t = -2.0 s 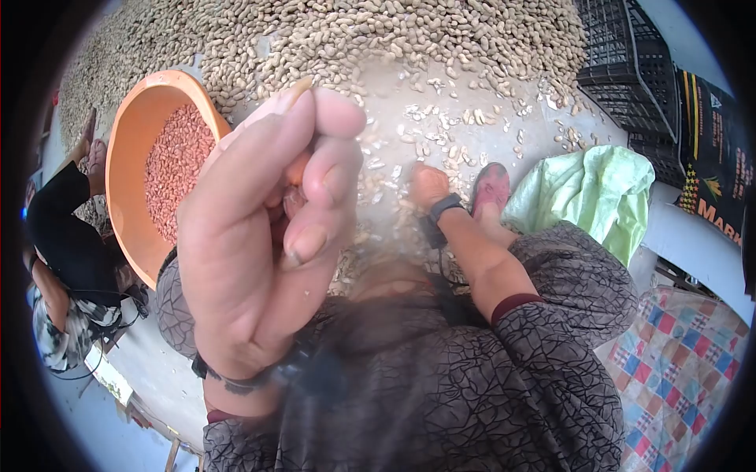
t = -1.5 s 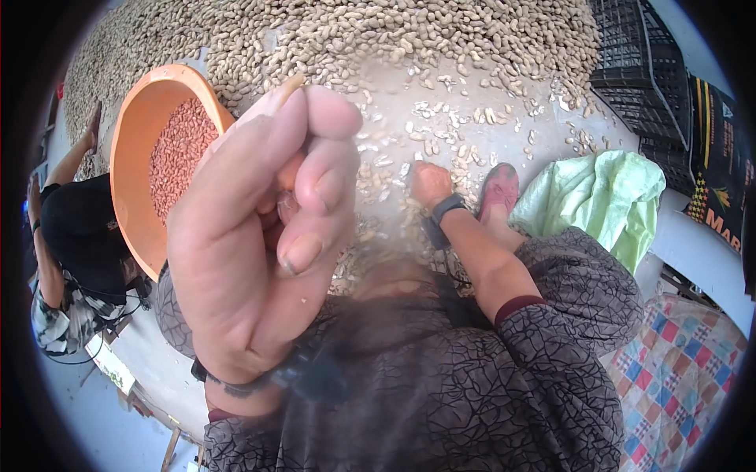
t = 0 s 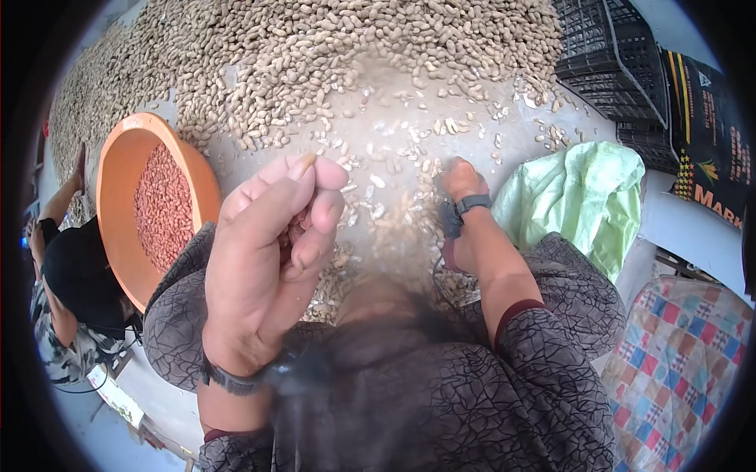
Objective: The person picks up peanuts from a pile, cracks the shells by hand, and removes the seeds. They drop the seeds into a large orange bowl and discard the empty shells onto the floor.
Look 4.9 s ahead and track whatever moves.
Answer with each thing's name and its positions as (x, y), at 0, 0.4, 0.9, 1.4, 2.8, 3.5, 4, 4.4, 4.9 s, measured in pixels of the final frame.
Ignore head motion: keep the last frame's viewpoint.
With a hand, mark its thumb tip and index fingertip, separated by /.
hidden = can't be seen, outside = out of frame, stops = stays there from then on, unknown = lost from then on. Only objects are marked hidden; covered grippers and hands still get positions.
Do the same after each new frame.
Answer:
peanut pod: hidden (433, 163) (367, 215) (383, 435) (364, 279) (444, 296) hidden hidden hidden
peanut pod: hidden hidden hidden hidden hidden hidden hidden (401, 229) (392, 272)
left hand: (300, 170)/(334, 174) (299, 171)/(334, 194) (293, 214)/(339, 243) (371, 439)/(395, 416) (303, 259)/(389, 284) (288, 203)/(348, 262) (488, 319)/(512, 279) (380, 193)/(401, 216) (45, 182)/(67, 181)
right hand: (447, 175)/(453, 169) (432, 155)/(436, 158) (381, 219)/(383, 197) (386, 445)/(413, 442) (387, 315)/(368, 275) (503, 314)/(504, 280) (573, 176)/(433, 193) (415, 247)/(410, 211) (420, 277)/(393, 214)

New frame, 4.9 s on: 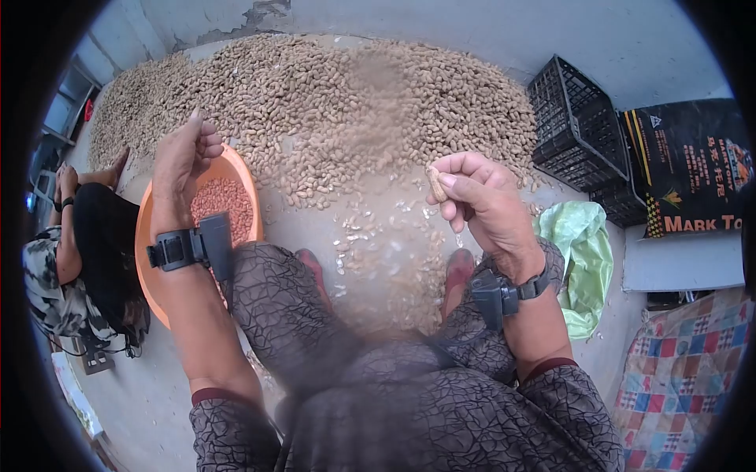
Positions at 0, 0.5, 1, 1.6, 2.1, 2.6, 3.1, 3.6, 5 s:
peanut pod: (436, 184) (434, 183) (443, 183) (417, 177) (424, 176) (432, 182) (421, 179) (409, 184) (413, 210)
left hand: (200, 110)/(213, 126) (319, 146)/(330, 132) (437, 183)/(442, 175) (416, 184)/(425, 179) (425, 194)/(437, 160) (427, 198)/(441, 180) (417, 182)/(422, 174) (403, 179)/(415, 182) (415, 212)/(432, 207)
right hand: (446, 174)/(436, 168) (445, 172)/(436, 173) (453, 177)/(448, 179) (421, 169)/(423, 167) (417, 182)/(409, 171) (417, 196)/(411, 191) (422, 182)/(424, 192) (412, 184)/(415, 194) (423, 210)/(422, 202)

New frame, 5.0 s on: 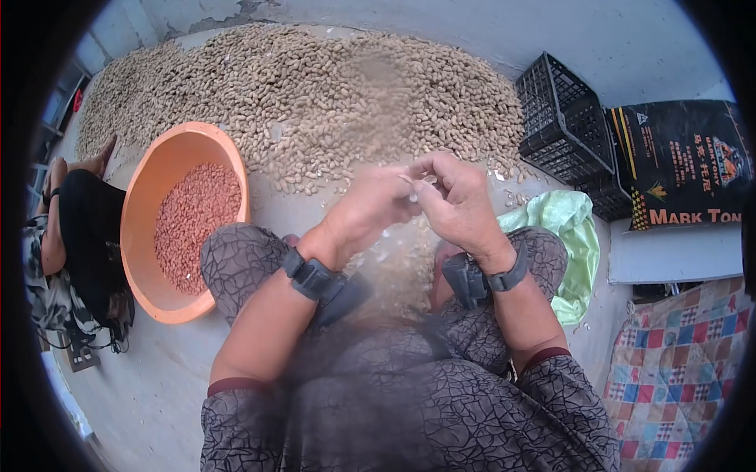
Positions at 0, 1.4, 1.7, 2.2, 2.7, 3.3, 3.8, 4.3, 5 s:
handful of peanut pods: hidden hidden hidden (414, 144) (396, 140) (412, 140) (388, 123) (405, 164) (477, 159)
left hand: (412, 182)/(429, 178) (256, 120)/(276, 106) (266, 102)/(286, 99) (299, 81)/(313, 84) (299, 90)/(308, 89) (290, 93)/(300, 101) (338, 100)/(352, 108) (383, 143)/(383, 148) (409, 127)/(427, 128)
right hand: (420, 179)/(419, 172) (429, 175)/(425, 179) (431, 162)/(427, 169) (425, 147)/(422, 154) (401, 129)/(397, 131) (417, 121)/(406, 126) (388, 86)/(383, 107) (388, 116)/(385, 146) (469, 119)/(459, 125)

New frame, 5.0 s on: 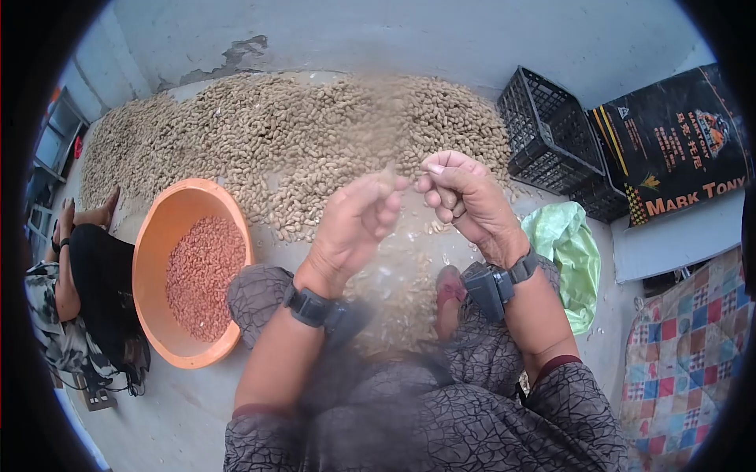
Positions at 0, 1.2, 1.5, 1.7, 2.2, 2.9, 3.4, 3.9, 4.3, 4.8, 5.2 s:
handful of peanut pods: (449, 199) (428, 227) (422, 235) (427, 232) (439, 224) hidden hidden (434, 193) (420, 195) hidden hidden
peanut pod: (416, 173) (399, 198) (403, 201) (411, 204) hidden hidden hidden hidden hidden hidden hidden
peanut pod: hidden hidden hidden hidden hidden (416, 189) (404, 171) (399, 161) (402, 160) (397, 166) (392, 171)
left hand: (379, 181)/(397, 179) (403, 203)/(403, 231) (398, 201)/(406, 236) (397, 201)/(411, 236) (373, 191)/(400, 197) (400, 184)/(429, 187) (390, 169)/(414, 185) (380, 159)/(399, 156) (390, 161)/(404, 161) (389, 168)/(406, 170) (384, 169)/(398, 176)
right hand: (433, 165)/(426, 171) (400, 205)/(408, 222) (410, 198)/(406, 226) (412, 192)/(409, 229) (421, 194)/(408, 185) (408, 197)/(403, 212) (396, 184)/(405, 200) (417, 160)/(412, 174) (407, 158)/(406, 177) (402, 167)/(401, 185) (394, 167)/(396, 185)

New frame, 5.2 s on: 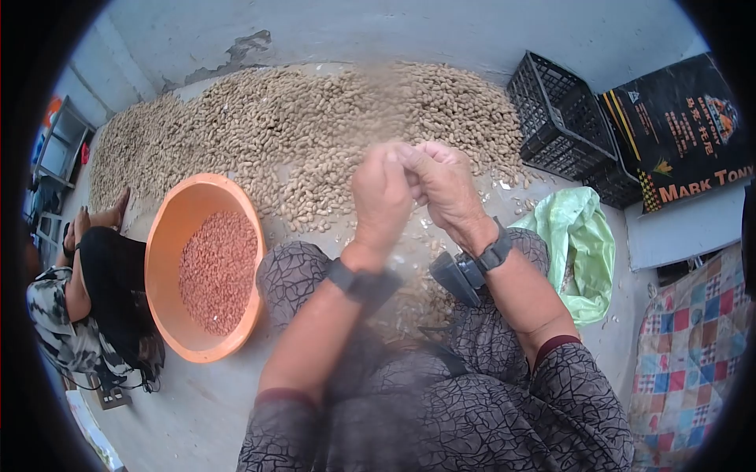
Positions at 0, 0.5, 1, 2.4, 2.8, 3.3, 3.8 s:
peanut pod: (402, 154) (397, 160) (393, 160) (431, 160) hidden hidden hidden
peanut pod: hidden hidden hidden hidden (436, 176) (411, 160) (409, 152)
left hand: (393, 152)/(408, 159) (384, 158)/(404, 159) (388, 154)/(401, 162) (407, 153)/(424, 151) (430, 176)/(442, 175) (405, 158)/(417, 164) (397, 154)/(409, 160)
right hand: (403, 149)/(406, 168) (401, 159)/(401, 172) (394, 168)/(398, 174) (435, 154)/(440, 171) (428, 138)/(420, 177) (418, 159)/(420, 172) (416, 145)/(418, 168)

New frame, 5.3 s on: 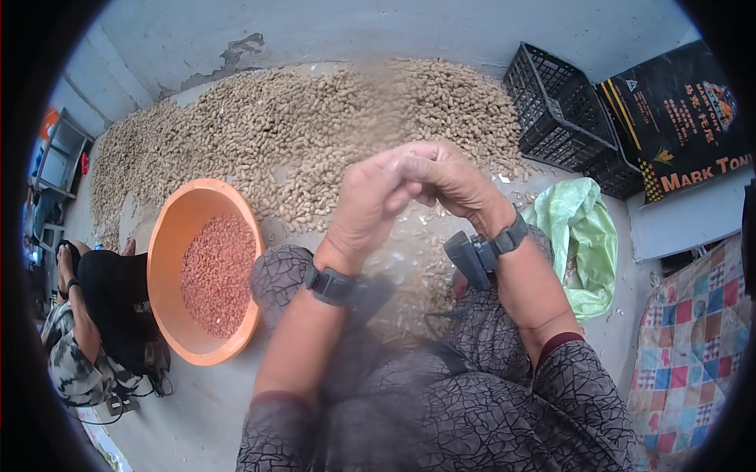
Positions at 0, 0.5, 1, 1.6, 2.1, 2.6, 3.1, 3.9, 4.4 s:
peanut pod: hidden hidden hidden hidden hidden (412, 158) (403, 163) (396, 148) (406, 164)
left hand: (403, 159)/(423, 157) (421, 159)/(439, 169) (399, 147)/(422, 169) (434, 177)/(437, 187) (406, 148)/(425, 169) (392, 153)/(420, 147) (400, 152)/(425, 163) (384, 142)/(400, 139) (396, 162)/(402, 159)
right hand: (402, 157)/(395, 177) (406, 161)/(401, 181) (403, 152)/(397, 172) (408, 168)/(407, 181) (402, 154)/(403, 168) (403, 177)/(402, 175) (397, 172)/(411, 177) (407, 148)/(400, 157) (413, 163)/(408, 171)

